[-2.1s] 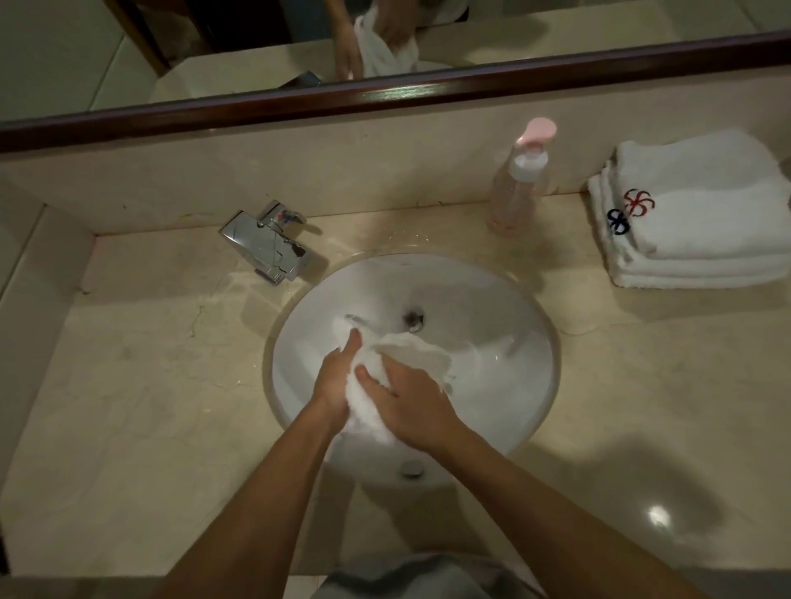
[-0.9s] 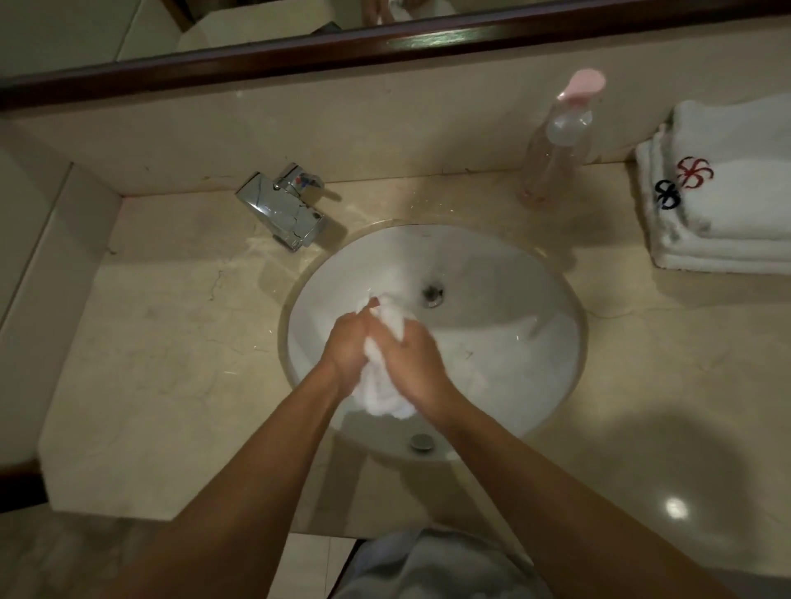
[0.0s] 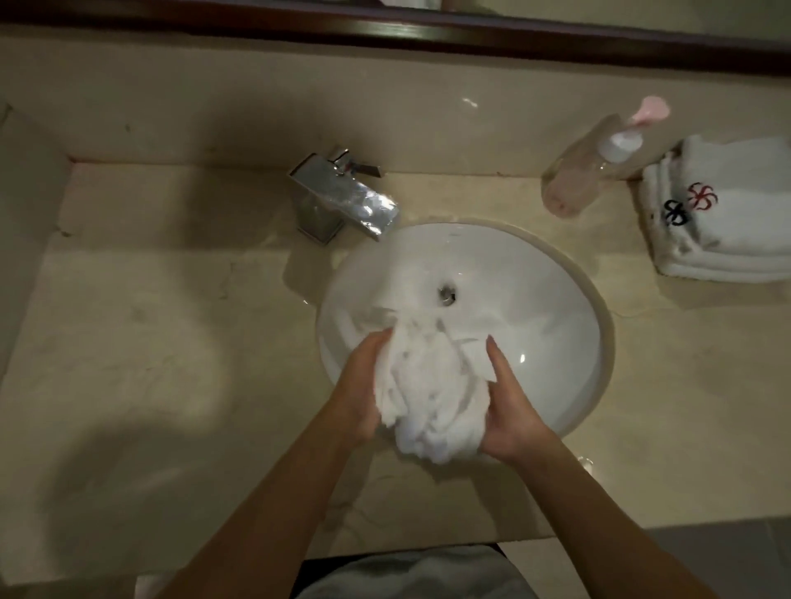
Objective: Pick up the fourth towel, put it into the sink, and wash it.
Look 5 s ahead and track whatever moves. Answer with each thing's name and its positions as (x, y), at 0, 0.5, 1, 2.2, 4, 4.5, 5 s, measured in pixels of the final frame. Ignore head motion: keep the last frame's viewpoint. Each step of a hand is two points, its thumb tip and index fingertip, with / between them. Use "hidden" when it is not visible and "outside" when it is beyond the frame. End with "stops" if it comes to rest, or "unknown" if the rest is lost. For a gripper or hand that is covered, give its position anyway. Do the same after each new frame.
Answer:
white towel with red flower emblem: (433, 389) (404, 346) (398, 343) (414, 327) hidden (412, 331) (406, 331)
left hand: (400, 337)/(422, 342) (377, 279)/(384, 287) (385, 167)/(374, 176) (410, 315)/(391, 321) unknown
right hand: (469, 341)/(422, 363) (403, 307)/(416, 304) (411, 308)/(420, 309) (422, 341)/(435, 336) unknown

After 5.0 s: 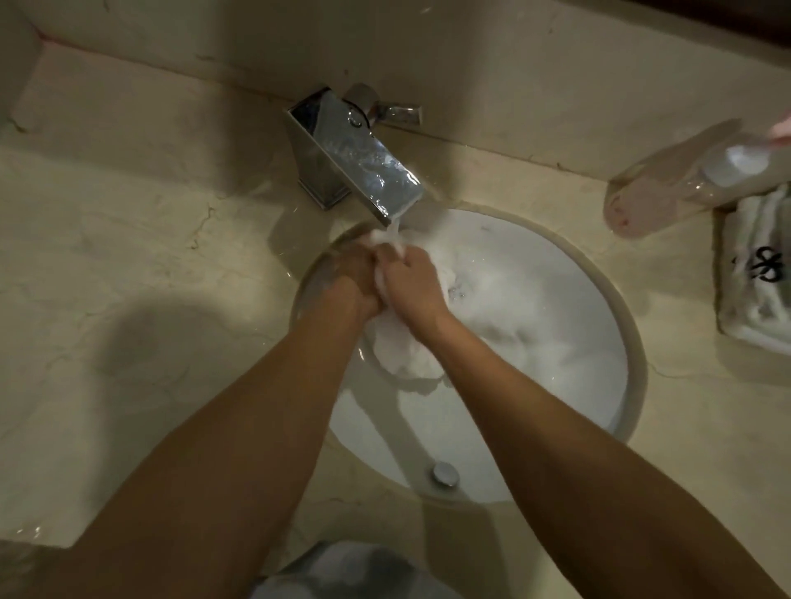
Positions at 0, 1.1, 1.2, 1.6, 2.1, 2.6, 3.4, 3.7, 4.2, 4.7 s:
white towel with red flower emblem: (402, 333) (406, 307) (407, 308) (401, 331) (390, 327) (381, 334) (399, 339) (408, 328) (387, 342) (388, 346)
left hand: (366, 246)/(382, 257) (365, 254)/(379, 258) (376, 258)/(394, 267) (391, 261)/(401, 270) (390, 277)/(398, 297) (373, 255)/(387, 265) (360, 297)/(393, 309) (364, 298)/(373, 297) (374, 265)/(377, 271) (378, 253)/(390, 261)
right hand: (386, 236)/(374, 266) (447, 271)/(427, 272) (444, 249)/(421, 267) (414, 234)/(408, 244) (388, 275)/(378, 287) (379, 246)/(367, 271) (431, 317)/(406, 331) (469, 288)/(437, 281) (380, 246)/(368, 266) (390, 253)/(378, 269)

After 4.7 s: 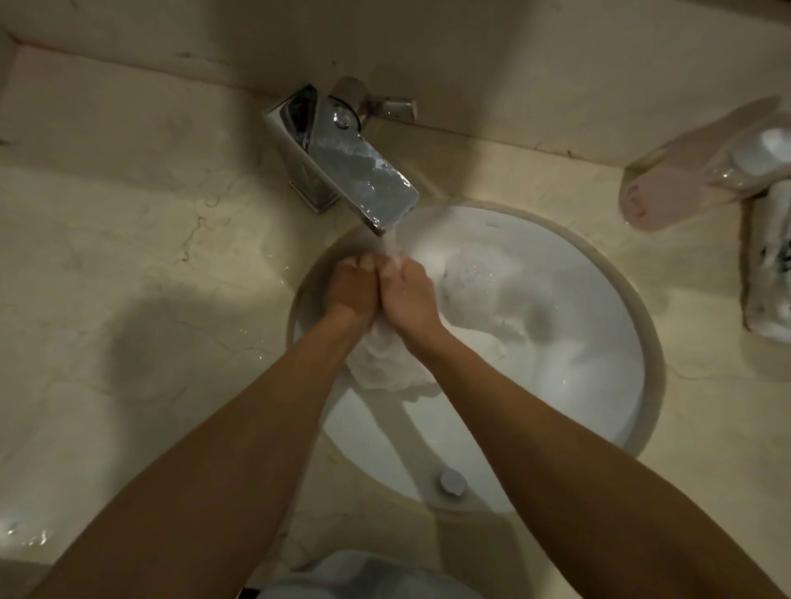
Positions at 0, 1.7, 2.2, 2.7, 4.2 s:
left hand: (376, 255)/(389, 263) (356, 258)/(377, 283) unknown
right hand: (389, 254)/(378, 272) (400, 265)/(390, 293) unknown

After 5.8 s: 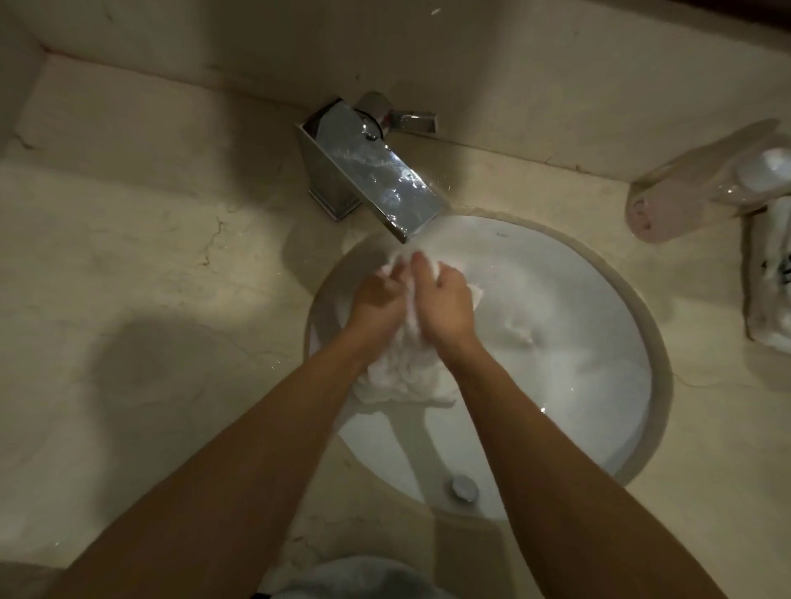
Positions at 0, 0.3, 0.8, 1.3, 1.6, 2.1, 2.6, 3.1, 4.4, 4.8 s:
white towel with red flower emblem: (408, 352) (403, 350) (403, 345) (402, 340) (412, 342) (400, 353) (388, 363) (412, 341) (441, 349) (406, 346)

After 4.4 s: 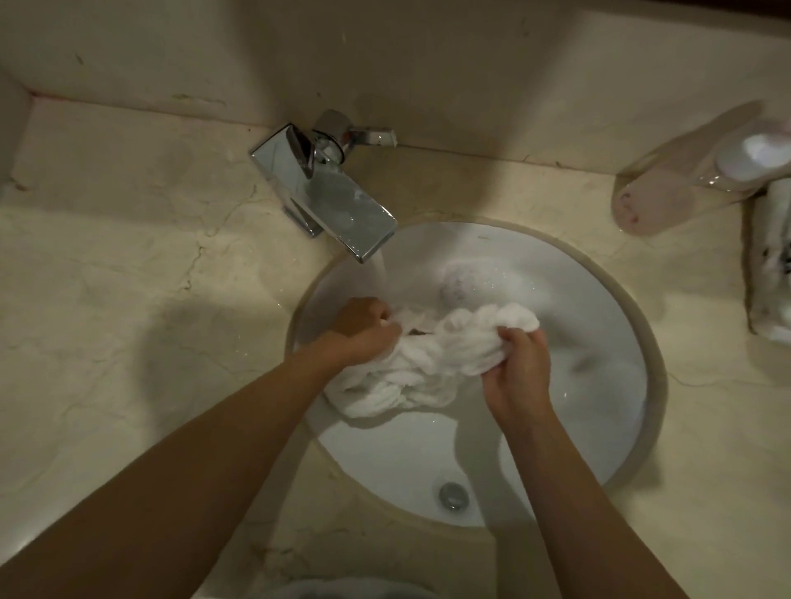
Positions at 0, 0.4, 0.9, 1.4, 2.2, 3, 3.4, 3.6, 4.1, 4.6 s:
white towel with red flower emblem: (426, 358) (389, 358) (387, 372) (395, 374) (397, 372) (412, 387) (419, 395) (421, 393) (426, 431) (423, 393)
left hand: (398, 321)/(389, 333) (362, 290)/(385, 309) (367, 275)/(388, 288) (378, 276)/(394, 289) (364, 291)/(375, 297) (329, 321)/(352, 333) (317, 349)/(312, 361) (327, 347)/(337, 342) (359, 400)/(336, 393) (350, 363)/(368, 359)
right hand: (495, 334)/(495, 312) (416, 296)/(407, 299) (364, 266)/(374, 270) (379, 259)/(377, 285) (365, 265)/(371, 283) (534, 370)/(511, 372) (533, 401)/(546, 418) (560, 401)/(550, 392) (504, 432)/(532, 448) (492, 368)/(474, 373)

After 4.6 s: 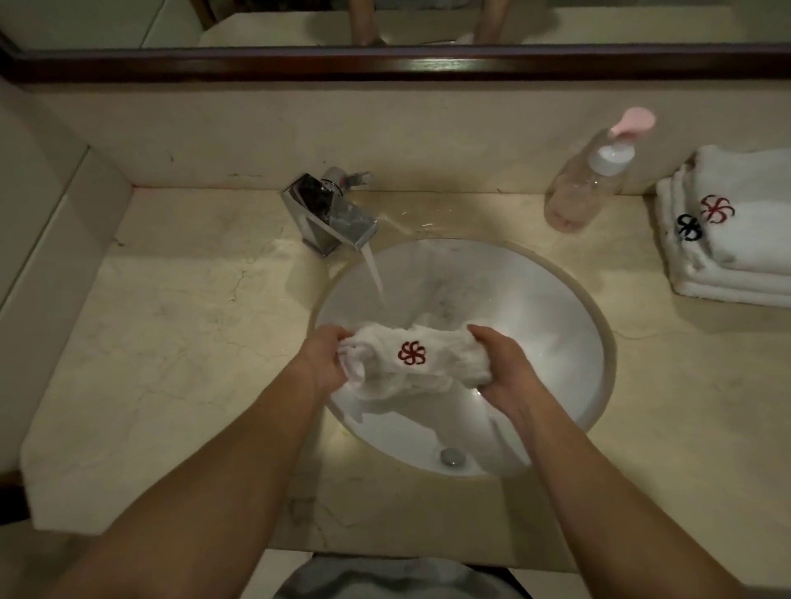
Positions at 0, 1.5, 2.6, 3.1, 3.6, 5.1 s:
white towel with red flower emblem: (414, 361) (380, 349) (391, 339) (383, 347) stops
left hand: (355, 344)/(370, 341) (368, 273)/(379, 280) (385, 300)/(388, 315) (357, 269)/(374, 266) (366, 287)/(380, 297) (361, 289)/(377, 295)
right hand: (464, 332)/(451, 337) (369, 259)/(373, 266) (395, 295)/(384, 312) (387, 269)/(387, 284) (380, 280)/(386, 281) (352, 276)/(355, 293)

